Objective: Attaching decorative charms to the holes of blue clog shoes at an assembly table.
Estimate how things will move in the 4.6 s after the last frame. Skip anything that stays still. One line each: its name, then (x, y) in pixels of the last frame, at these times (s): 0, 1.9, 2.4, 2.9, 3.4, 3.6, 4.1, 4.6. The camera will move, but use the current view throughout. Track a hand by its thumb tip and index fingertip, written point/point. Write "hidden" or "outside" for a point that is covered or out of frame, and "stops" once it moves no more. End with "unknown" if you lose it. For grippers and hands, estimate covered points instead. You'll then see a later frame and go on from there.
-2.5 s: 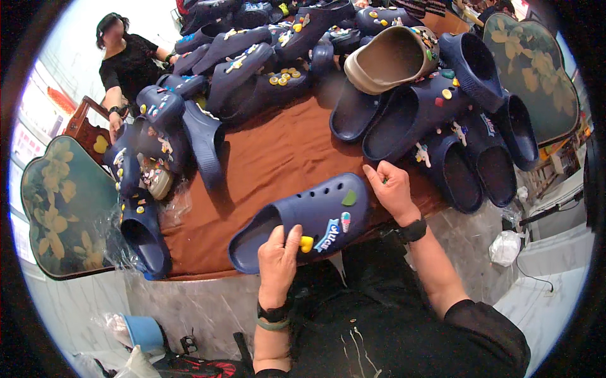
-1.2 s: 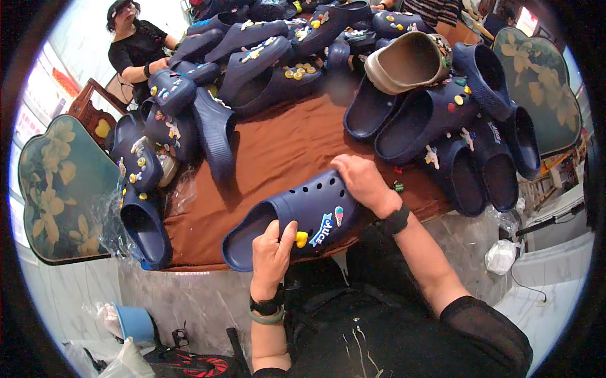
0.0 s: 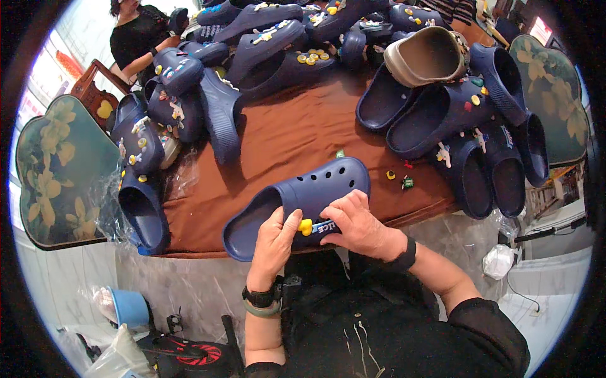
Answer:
navy clog with Alice and fruit charms: (296, 206) (294, 203) (294, 203) (295, 200) (297, 200) (297, 200) (294, 204) (303, 218)
blue Alice banner charm: (324, 228) (317, 158) stops
ice cream cone charm: hidden (348, 199) (358, 178) (367, 158) stops
yellow heart charm: (306, 227) (306, 227) (306, 227) (304, 225) (299, 235) (298, 235) (307, 238) (371, 166)
left hand: (298, 210)/(291, 228) (300, 204)/(296, 223) (298, 208)/(294, 218) (300, 206)/(283, 231) (293, 206)/(289, 231) (291, 206)/(287, 231) (294, 211)/(293, 235) (310, 239)/(293, 251)
right hand: (326, 238)/(324, 221) (334, 206)/(348, 194) (353, 192)/(364, 190) (305, 238)/(307, 206) (302, 237)/(304, 229) (303, 235)/(305, 229) (314, 242)/(315, 234) (368, 172)/(371, 162)

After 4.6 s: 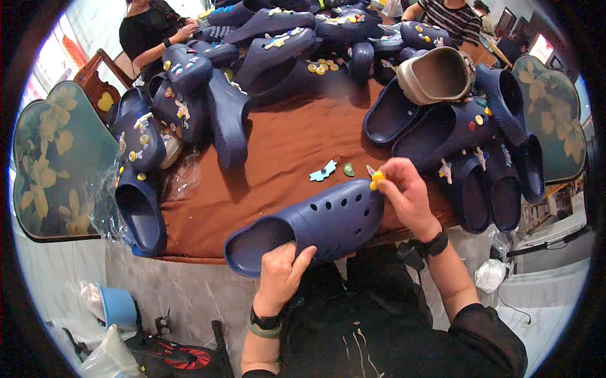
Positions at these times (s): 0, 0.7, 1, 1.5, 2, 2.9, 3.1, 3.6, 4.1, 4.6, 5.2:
navy clog with Alice and fruit charms: (308, 227) (311, 244) (312, 243) (308, 241) (308, 237) (295, 231) (295, 230) (293, 232) (290, 231) (297, 230) (290, 215)
blue Alice banner charm: (323, 171) (323, 174) (325, 174) (325, 209) (327, 210) (291, 178) stops
yellow heart charm: (377, 180) (369, 178) (365, 177) (359, 176) (359, 176) (357, 176) (355, 174) (342, 205) (335, 200) (319, 169) (319, 169)
left hand: (315, 249)/(296, 260) (323, 269)/(297, 281) (322, 266)/(296, 278) (318, 247)/(299, 264) (317, 247)/(298, 262) (290, 245)/(275, 261) (292, 244)/(281, 259) (293, 248)/(285, 261) (297, 245)/(282, 260) (287, 241)/(285, 255) (281, 220)/(283, 233)
right hand: (374, 185)/(379, 175) (340, 174)/(329, 169) (335, 177)/(328, 168) (349, 213)/(338, 207) (353, 223)/(336, 215) (361, 175)/(359, 171) (356, 178)/(357, 171) (348, 210)/(344, 199) (345, 220)/(340, 197) (364, 206)/(362, 189) (403, 202)/(404, 192)

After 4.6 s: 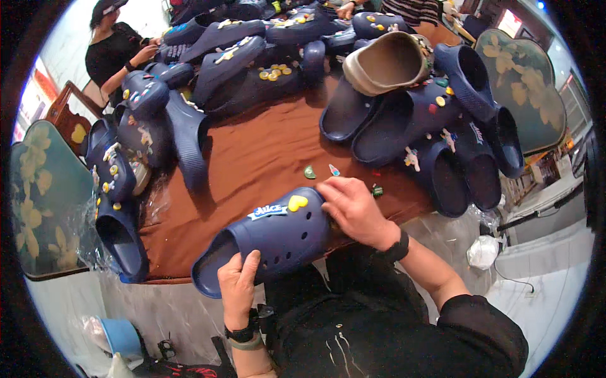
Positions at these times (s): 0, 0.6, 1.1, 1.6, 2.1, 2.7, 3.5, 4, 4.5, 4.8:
navy clog with Alice and fruit charms: (264, 240) (255, 225) (251, 223) stops
dark green spiky charm: (377, 191) (374, 188) (265, 239) (254, 245) (261, 236) stops
small round yellow charm: (359, 185) (359, 185) (359, 185) (359, 185) (359, 185) (360, 184) (280, 228) (271, 233) stops
left hand: (255, 252)/(257, 266) (246, 232)/(251, 244) (245, 226)/(254, 241) (246, 228)/(251, 249) (260, 237)/(257, 233) (267, 236)/(262, 228) (258, 234)/(263, 228) (264, 237)/(264, 231) (260, 236)/(256, 231) (256, 232)/(256, 230)
right hand: (328, 207)/(323, 190) (372, 196)/(371, 186) (277, 242)/(274, 234) (280, 255)/(265, 242) (281, 257)/(261, 237) (360, 189)/(361, 178) (287, 226)/(284, 220) (277, 238)/(279, 231) stops

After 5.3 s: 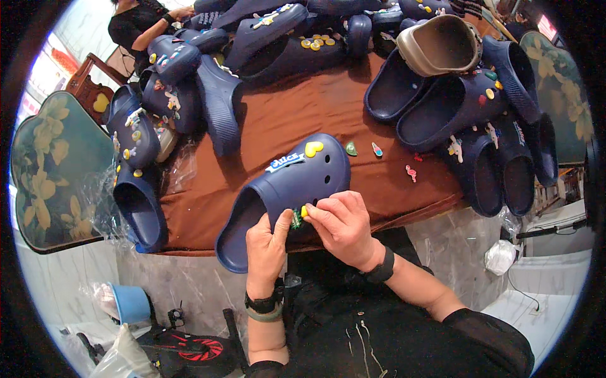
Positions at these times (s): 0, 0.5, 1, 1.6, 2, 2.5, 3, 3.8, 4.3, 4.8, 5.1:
ice cream cone charm: (377, 149) (377, 149) (377, 149) (377, 149) (377, 149) (377, 149) (374, 150) (321, 181) stops
pink flamingo charm: (411, 173) (411, 173) (412, 170) (320, 192) (312, 203) (310, 203) (317, 211) stops
left hand: (289, 213)/(288, 210) (293, 214)/(293, 211) (294, 214)/(294, 209) (297, 214)/(298, 207) (297, 212)/(299, 208) (296, 215)/(298, 210) (300, 223)/(300, 215) stops
right hand: (309, 221)/(310, 209) (309, 244)/(308, 218) (408, 177)/(411, 166) (325, 198)/(325, 186) (326, 225)/(319, 200) (318, 229)/(313, 203) (375, 155)/(374, 146) (331, 199)/(327, 184) (337, 205)/(330, 183) (399, 175)/(400, 162) (383, 173)/(379, 165)

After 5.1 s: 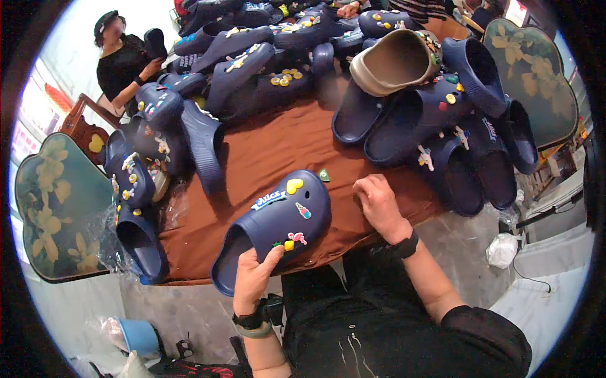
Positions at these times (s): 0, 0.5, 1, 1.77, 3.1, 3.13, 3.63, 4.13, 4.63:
navy clog with Alice and fruit charms: (272, 227) (269, 227) (265, 228) (260, 229) (259, 229) (258, 230) (272, 230) (247, 166) (457, 26)
small red charm: hidden hidden (327, 192) (308, 195) (308, 191) (308, 191) (304, 186) (304, 186) hidden
left hand: (281, 249)/(283, 244) (281, 250)/(283, 243) (281, 250)/(284, 241) (284, 248)/(285, 243) (273, 247)/(273, 243) (267, 247)/(266, 243) (223, 281)/(223, 282) (214, 265)/(212, 246) (405, 83)/(373, 63)
right hand: (361, 194)/(356, 186) (356, 191)/(358, 185) (331, 201)/(328, 188) (316, 221)/(309, 206) (326, 209)/(314, 203) (325, 211)/(315, 204) (328, 205)/(328, 194) (325, 200)/(323, 192) (325, 239)/(319, 228)

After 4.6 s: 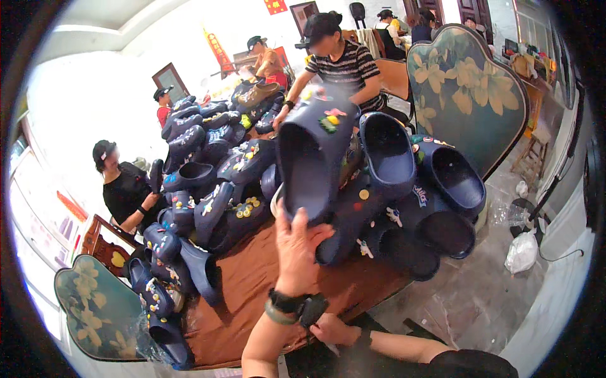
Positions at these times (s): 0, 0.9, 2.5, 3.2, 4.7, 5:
navy clog with Alice and fruit charms: (314, 151) (327, 176) stops
navy clog with white rabbit charms: (200, 270) (200, 270) (222, 315) (257, 328) (264, 331) (264, 331)
white rabbit charm: hidden hidden (205, 299) (205, 299) (280, 308) (295, 307)
left hand: (303, 212)/(286, 196) (204, 298)/(193, 296) (211, 360)/(210, 349) (214, 358)/(217, 343) (262, 323)/(261, 333) (263, 321)/(262, 331)
right hand: (307, 326)/(300, 318) (317, 315)/(315, 314) (311, 323)/(306, 322) (310, 326)/(305, 324) (272, 317)/(271, 307) (280, 316)/(284, 309)

